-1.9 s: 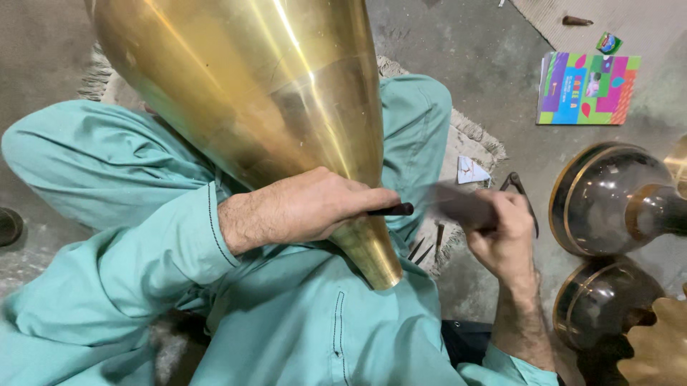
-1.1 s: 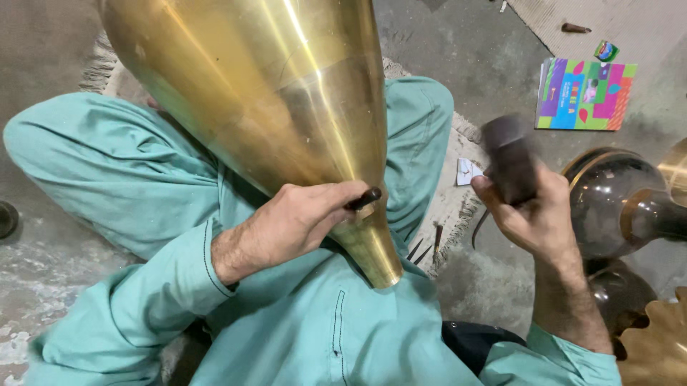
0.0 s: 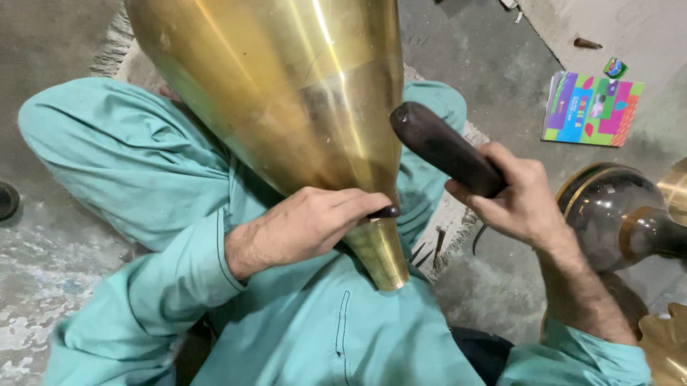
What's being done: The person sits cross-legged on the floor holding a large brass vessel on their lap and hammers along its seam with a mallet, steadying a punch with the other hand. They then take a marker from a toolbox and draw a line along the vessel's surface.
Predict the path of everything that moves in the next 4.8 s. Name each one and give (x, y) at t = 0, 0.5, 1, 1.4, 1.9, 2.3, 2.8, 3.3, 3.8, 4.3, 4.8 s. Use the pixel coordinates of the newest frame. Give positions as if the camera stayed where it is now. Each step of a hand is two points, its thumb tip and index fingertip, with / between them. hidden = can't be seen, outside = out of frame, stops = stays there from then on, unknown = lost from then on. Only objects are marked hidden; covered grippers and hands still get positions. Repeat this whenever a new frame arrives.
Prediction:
large brass vessel: (284, 66) (284, 66) (284, 65) (284, 65) (284, 65) (284, 68) (281, 65) (281, 64) (285, 40) (280, 56) (277, 40)
dark wooden mallet: (451, 152) (572, 212) (574, 217) (482, 219) (522, 213) (465, 201) (443, 194) (481, 149) hidden hidden hidden
dark metal punch: (380, 212) (403, 219) (394, 218) (399, 220) (392, 217) (376, 212) (356, 209) (245, 165) (267, 137) (264, 126) (367, 172)
left hand: (362, 225)/(382, 200) (352, 223)/(414, 206) (359, 228)/(406, 209) (353, 222)/(410, 208) (361, 227)/(399, 208) (353, 222)/(382, 200) (346, 223)/(364, 201) (271, 175)/(243, 148) (278, 145)/(270, 121) (270, 126)/(257, 108) (355, 178)/(359, 145)
right hand: (452, 188)/(464, 163) (472, 215)/(487, 206) (487, 219)/(501, 211) (481, 218)/(494, 207) (487, 223)/(499, 204) (497, 216)/(496, 190) (495, 206)/(495, 179) (451, 168)/(461, 162) (407, 201)/(419, 187) (448, 173)/(454, 157) (359, 179)/(363, 162)

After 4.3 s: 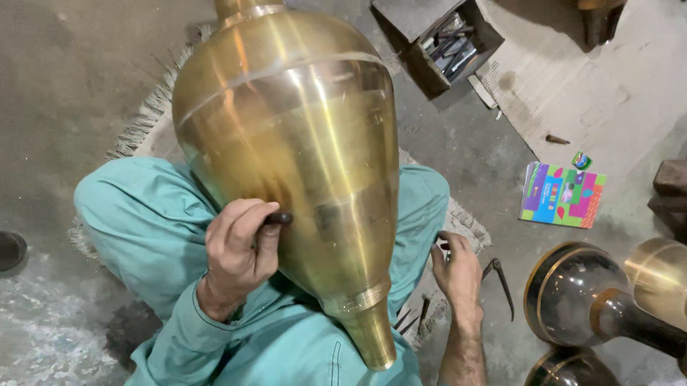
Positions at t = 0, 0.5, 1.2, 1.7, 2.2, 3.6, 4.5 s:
large brass vessel: (295, 161) (297, 151) (301, 158) (303, 157) (310, 151) (304, 150) (302, 150)
dark metal punch: (275, 219) (362, 263) hidden hidden hidden hidden hidden
left hand: (279, 216)/(271, 205) (351, 267)/(357, 245) (308, 93)/(297, 66) (302, 90)/(290, 68) (317, 83)/(303, 64) (296, 75)/(288, 65) (291, 75)/(284, 66)
right hand: (434, 246)/(441, 231) (354, 266)/(359, 250) (421, 233)/(427, 220) (464, 71)/(462, 65) (451, 82)/(457, 49) (453, 70)/(461, 55) (443, 30)/(455, 20)

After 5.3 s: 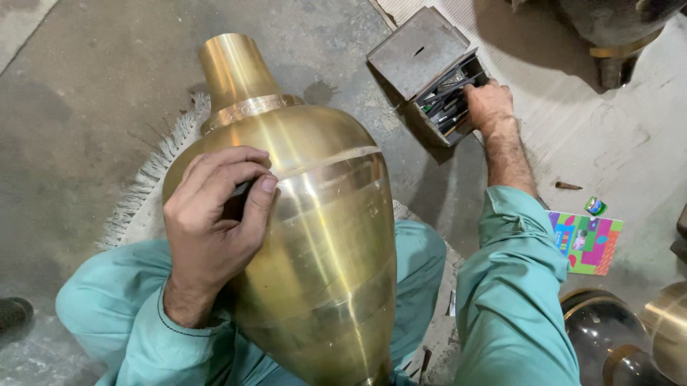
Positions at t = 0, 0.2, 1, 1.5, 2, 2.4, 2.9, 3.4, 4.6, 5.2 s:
large brass vessel: (292, 227) (292, 227) (298, 227) (283, 238) (283, 238) (283, 238) (283, 238) (301, 226) (342, 175) (362, 159)
white marker pen: hidden hidden (468, 114) (391, 311) (341, 337) (356, 350) (518, 366) (443, 369) (545, 234) hidden
left hand: (271, 175)/(261, 172) (273, 176)/(263, 173) (277, 169)/(268, 159) (341, 317)/(333, 311) (323, 352)/(326, 345) (329, 362)/(333, 353) (214, 307)/(214, 277) (263, 126)/(253, 99) (192, 128)/(184, 109) (211, 218)/(191, 142)
right hand: (459, 113)/(463, 90) (459, 97)/(457, 91) (483, 106)/(474, 102) (420, 312)/(436, 311) (333, 341)/(334, 326) (339, 348)/(340, 339) outside/(524, 366) (426, 375)/(422, 354) (528, 229)/(560, 214) (541, 149)/(580, 141)

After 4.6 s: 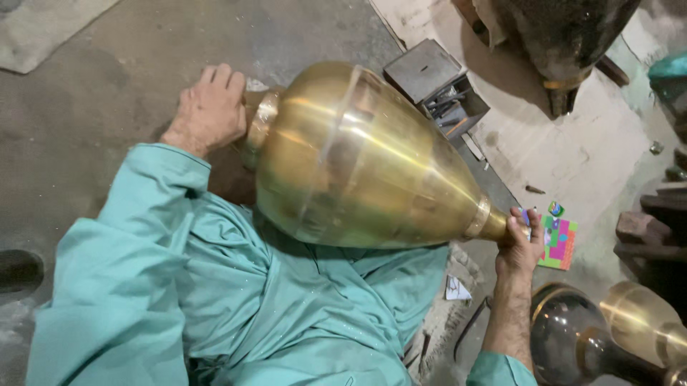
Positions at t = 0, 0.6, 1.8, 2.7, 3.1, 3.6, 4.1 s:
large brass vessel: (360, 161) (377, 149) (326, 90) (296, 97) (304, 147) stops
white marker pen: (525, 217) hidden (443, 120) (416, 132) (421, 172) (457, 187) (448, 214)
left hand: (246, 99)/(241, 82) (246, 184)/(243, 111) (296, 242)/(239, 191) (335, 272)/(287, 239) (351, 327)/(300, 290) (267, 269)/(249, 254) (204, 139)/(190, 129)
right hand: (513, 211)/(535, 201) (520, 146)/(547, 144) (403, 124)/(423, 96) (395, 131)/(398, 123) (403, 174)/(404, 166) (449, 191)/(451, 168) (444, 217)/(440, 203)

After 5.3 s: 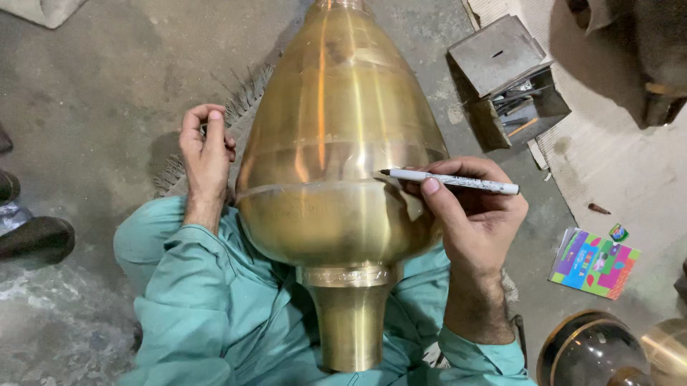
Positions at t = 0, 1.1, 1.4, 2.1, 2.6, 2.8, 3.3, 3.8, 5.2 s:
white marker pen: (451, 180) (440, 175) (439, 175) (437, 174) (437, 175) (437, 176) (438, 173) (442, 176) (442, 187)
left hand: (216, 98)/(223, 98) (229, 104)/(234, 105) (229, 104)/(234, 106) (228, 104)/(232, 105) (228, 101)/(233, 104) stops
right hand: (432, 184)/(441, 168) (421, 175)/(430, 163) (420, 174)/(429, 163) (417, 174)/(426, 161) (419, 175)/(428, 163) (419, 175)/(426, 164) (418, 172)/(427, 161) (422, 176)/(432, 162) (422, 188)/(432, 173)

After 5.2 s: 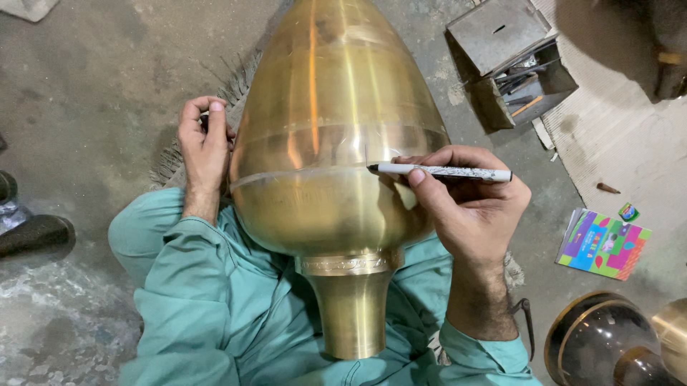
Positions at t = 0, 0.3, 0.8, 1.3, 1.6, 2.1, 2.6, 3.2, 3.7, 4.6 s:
white marker pen: (440, 172) (440, 171) (440, 177) (442, 183) (441, 188) (441, 195) (441, 199) (440, 210) (440, 214) (438, 231)
right hand: (419, 173)/(429, 157) (418, 172)/(429, 156) (420, 178)/(430, 162) (423, 184)/(433, 170) (421, 188)/(433, 173) (420, 193)/(433, 180) (419, 199)/(432, 185) (416, 209)/(430, 196) (417, 212)/(430, 200) (413, 227)/(427, 218)

